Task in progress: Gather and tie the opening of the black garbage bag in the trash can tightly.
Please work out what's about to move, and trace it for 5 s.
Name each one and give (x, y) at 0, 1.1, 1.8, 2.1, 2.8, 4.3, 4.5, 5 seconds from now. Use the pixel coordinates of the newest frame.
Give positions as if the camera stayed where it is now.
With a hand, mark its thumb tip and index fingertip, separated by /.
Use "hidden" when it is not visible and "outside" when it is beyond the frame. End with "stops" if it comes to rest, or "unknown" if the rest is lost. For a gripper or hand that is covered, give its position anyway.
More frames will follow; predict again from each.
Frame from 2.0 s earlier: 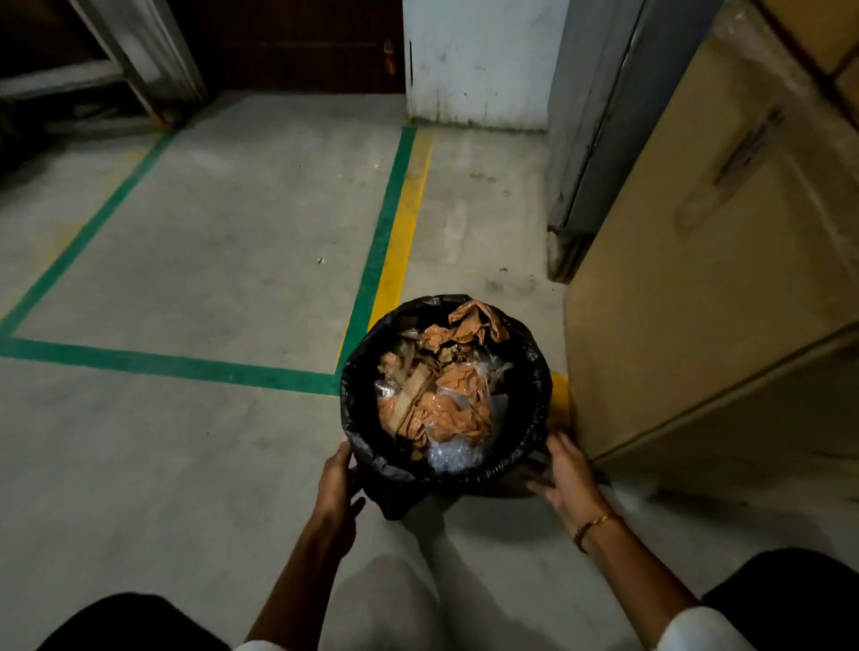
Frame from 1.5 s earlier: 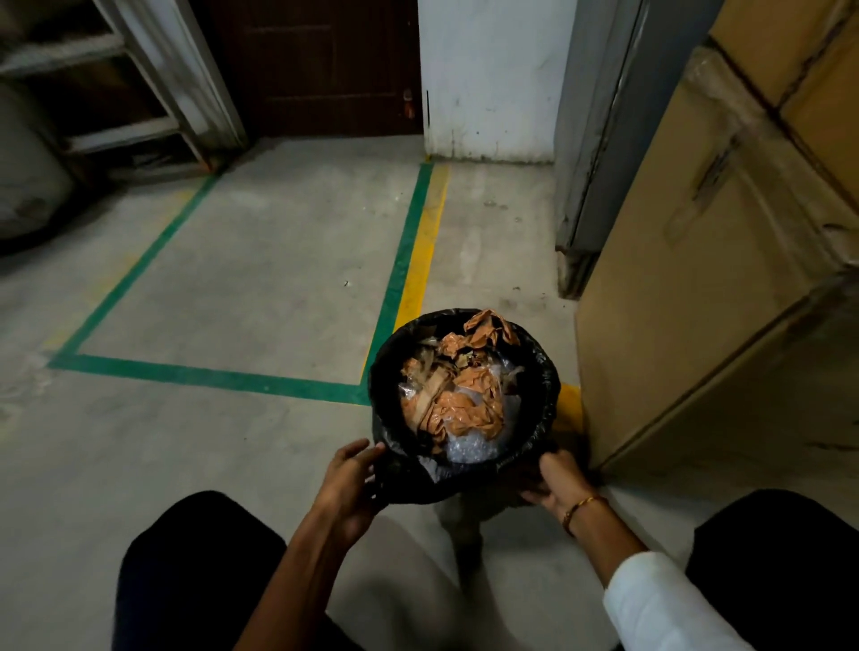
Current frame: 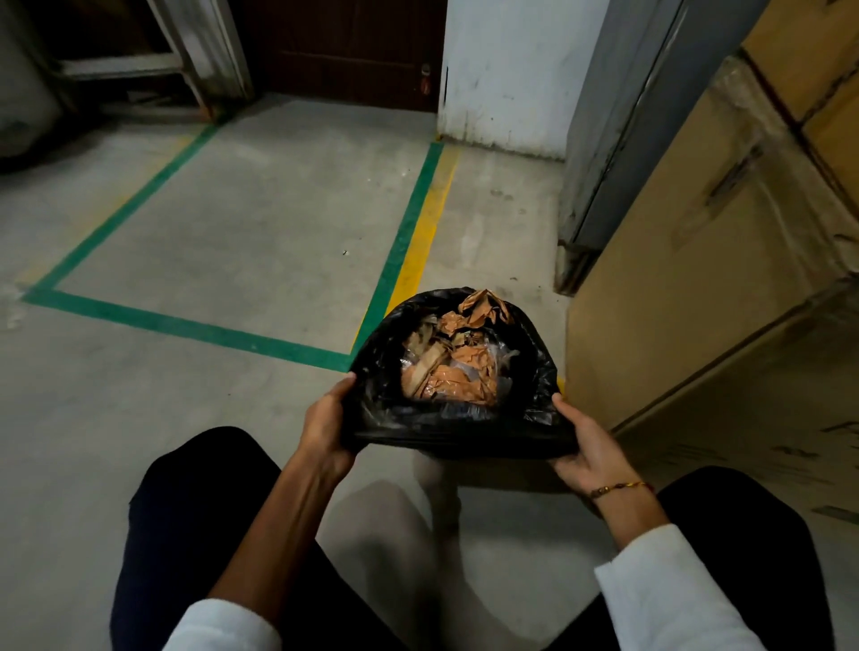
black garbage bag: (459, 376) (464, 383) (465, 369) (467, 365) (471, 358) (469, 369) (467, 368) (460, 375)
left hand: (361, 377)/(381, 379) (366, 370)/(397, 376) (359, 373)/(374, 360) (367, 345)/(389, 346) (367, 328)/(370, 323) (374, 312)/(374, 305) (380, 300)/(381, 299) (398, 305)/(393, 320)
right hand: (545, 394)/(535, 394) (546, 380)/(530, 399) (554, 385)/(551, 378) (565, 366)/(567, 367) (569, 358)/(561, 338) (560, 386)/(549, 381) (567, 323)/(559, 340) (507, 319)/(497, 341)

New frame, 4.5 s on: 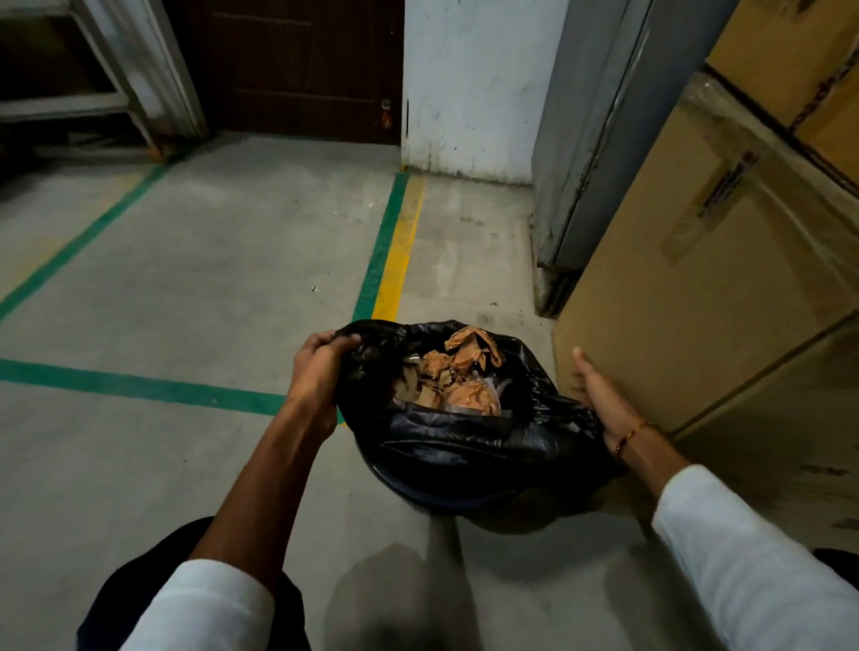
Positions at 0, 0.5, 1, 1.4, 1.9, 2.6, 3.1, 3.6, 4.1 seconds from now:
black garbage bag: (464, 409) (454, 416) (460, 402) (461, 406) (468, 385) (465, 392) (466, 384) (466, 368) (449, 344)
left hand: (361, 340)/(361, 338) (380, 343)/(375, 360) (374, 314)/(385, 307) (381, 322)/(373, 334) (380, 317)/(379, 318) (336, 364)/(340, 374) (275, 370)/(275, 371) (244, 324)/(243, 340) (220, 306)/(220, 323)
right hand: (566, 349)/(557, 367) (500, 349)/(490, 373) (548, 325)/(548, 325) (557, 333)/(551, 331) (552, 321)/(555, 323) (552, 429)/(544, 398) (605, 371)/(619, 348) (633, 332)/(641, 307) (628, 284)/(606, 287)

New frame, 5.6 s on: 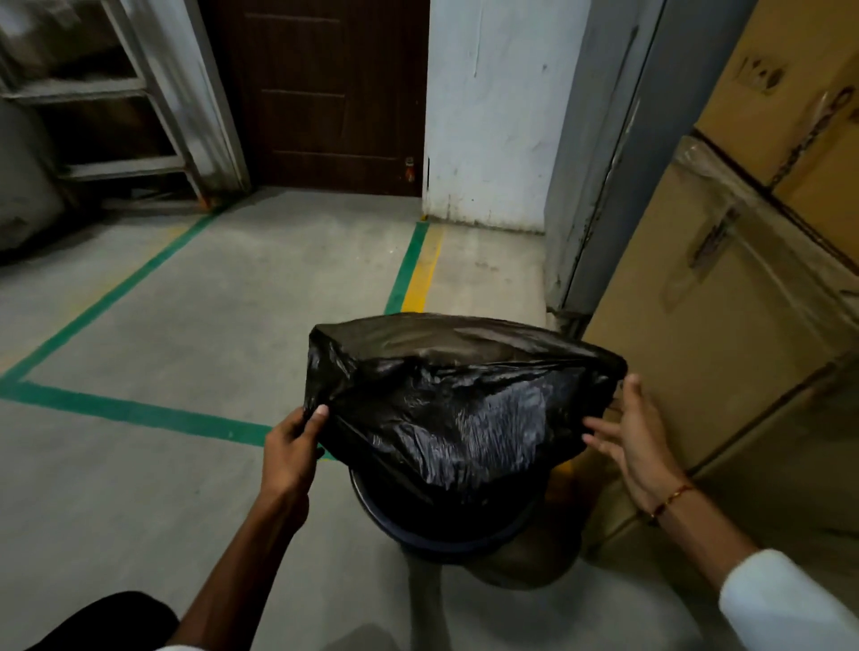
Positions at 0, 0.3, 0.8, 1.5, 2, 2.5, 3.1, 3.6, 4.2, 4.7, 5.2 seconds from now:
black garbage bag: (459, 413) (446, 422) (446, 431) (465, 424) (444, 418) (444, 429) (452, 423) (453, 411) (447, 417) (449, 420) (441, 425)
left hand: (326, 405)/(337, 407) (312, 406)/(331, 404) (408, 453)/(388, 411) (425, 398)/(417, 395) (368, 356)/(398, 367) (368, 358)/(395, 366) (461, 433)/(446, 385) (433, 389)/(426, 376) (459, 423)/(461, 422) (447, 456)/(444, 424) (449, 412)/(436, 404)
right hand: (630, 375)/(617, 379) (525, 435)/(526, 434) (542, 424)/(551, 447) (564, 364)/(535, 363) (454, 398)/(481, 322) (439, 373)/(435, 373) (407, 345)/(391, 340) (425, 453)/(437, 427) (427, 444)/(421, 436) (432, 417)/(455, 437) (467, 392)/(469, 384)

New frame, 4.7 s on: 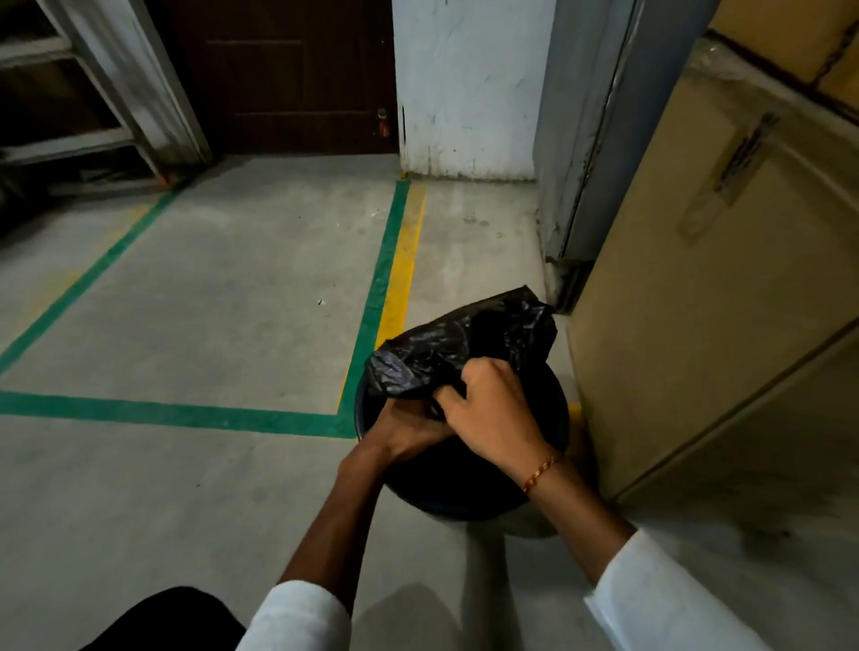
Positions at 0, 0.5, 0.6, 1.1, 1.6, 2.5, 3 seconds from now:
left hand: (460, 424)/(453, 390) (458, 378)/(441, 370) (457, 367)/(435, 359) (457, 359)/(443, 356) (450, 362)/(430, 379) unknown
right hand: (441, 385)/(469, 404) (479, 354)/(480, 344) (481, 354)/(492, 342) (522, 329)/(524, 350) (568, 279)/(564, 262) (395, 393)/(394, 386) (504, 329)/(461, 282)

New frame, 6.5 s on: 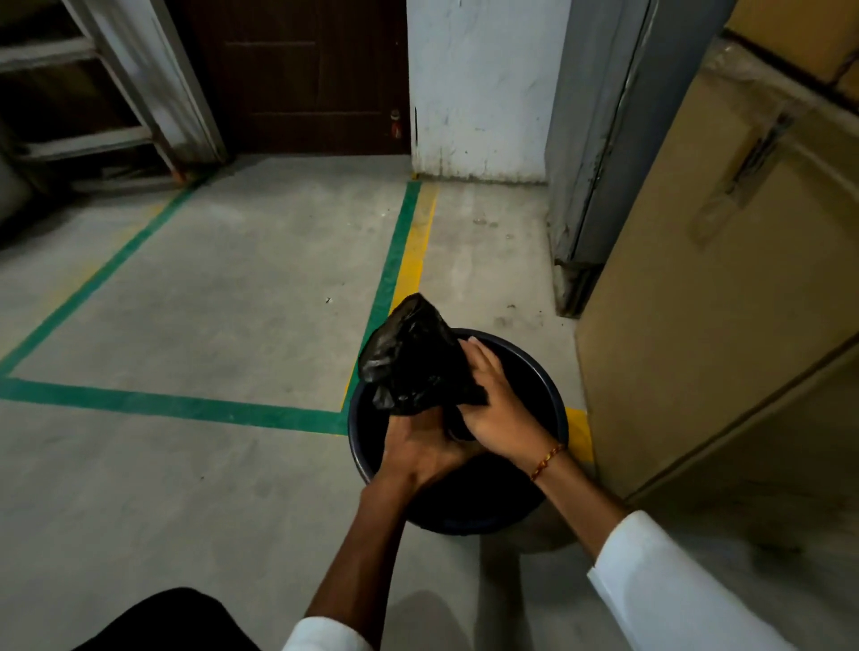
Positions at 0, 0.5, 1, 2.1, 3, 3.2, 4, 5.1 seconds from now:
black garbage bag: (436, 396) (447, 409) (476, 403) (479, 409) (473, 424) (471, 422) (473, 426) (448, 434)
left hand: (497, 432)/(466, 379) (470, 428)/(460, 408) (468, 424)/(471, 362) (466, 415)/(453, 391) (496, 426)/(496, 393) (498, 425)/(491, 400) (475, 402)/(472, 391) (451, 404)/(452, 410)
right hand: (448, 390)/(439, 339) (437, 413)/(423, 375) (466, 357)/(474, 391) (477, 423)/(442, 364) (515, 382)/(493, 390) (510, 392)/(496, 388) (530, 397)/(536, 397) (513, 409)/(529, 420)

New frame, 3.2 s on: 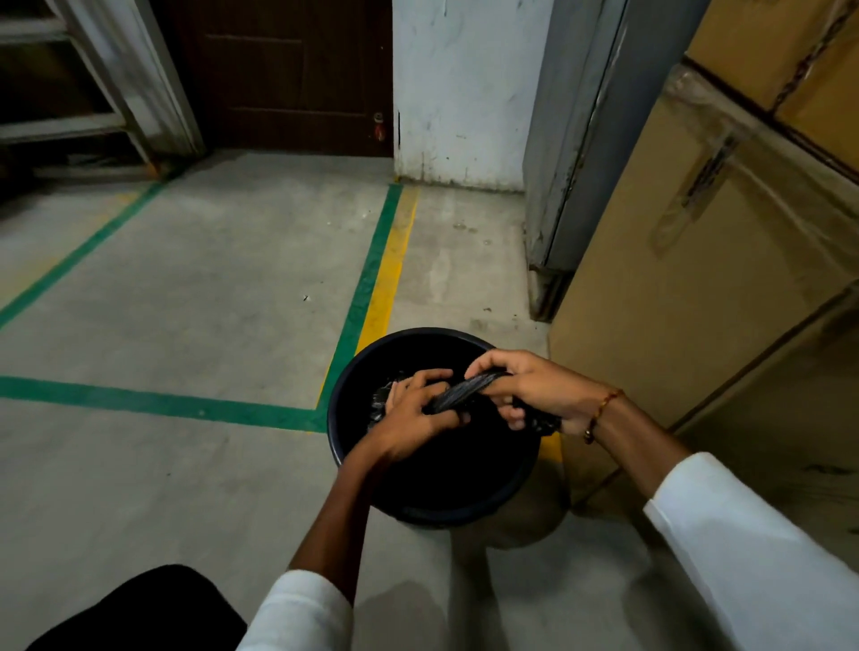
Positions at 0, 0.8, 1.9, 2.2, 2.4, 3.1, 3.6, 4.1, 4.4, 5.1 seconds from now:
black garbage bag: (443, 416) (445, 421) (420, 427) (420, 432) (414, 430) (422, 431) stops
left hand: (468, 419)/(463, 396) (447, 397)/(445, 387) (423, 398)/(425, 405) (406, 396)/(424, 406) (414, 403)/(417, 405) (410, 399)/(427, 388) (421, 431)/(426, 411) (414, 424)/(433, 413) (415, 409)/(429, 396) (414, 391)/(422, 378)
right hand: (480, 387)/(467, 384) (500, 393)/(506, 394) (483, 404)/(498, 414) (424, 450)/(438, 463) (404, 444)/(398, 451) (423, 447)/(399, 442) (381, 371)/(398, 378) (431, 389)/(418, 382) (438, 384)/(433, 381) (434, 402)/(431, 381)

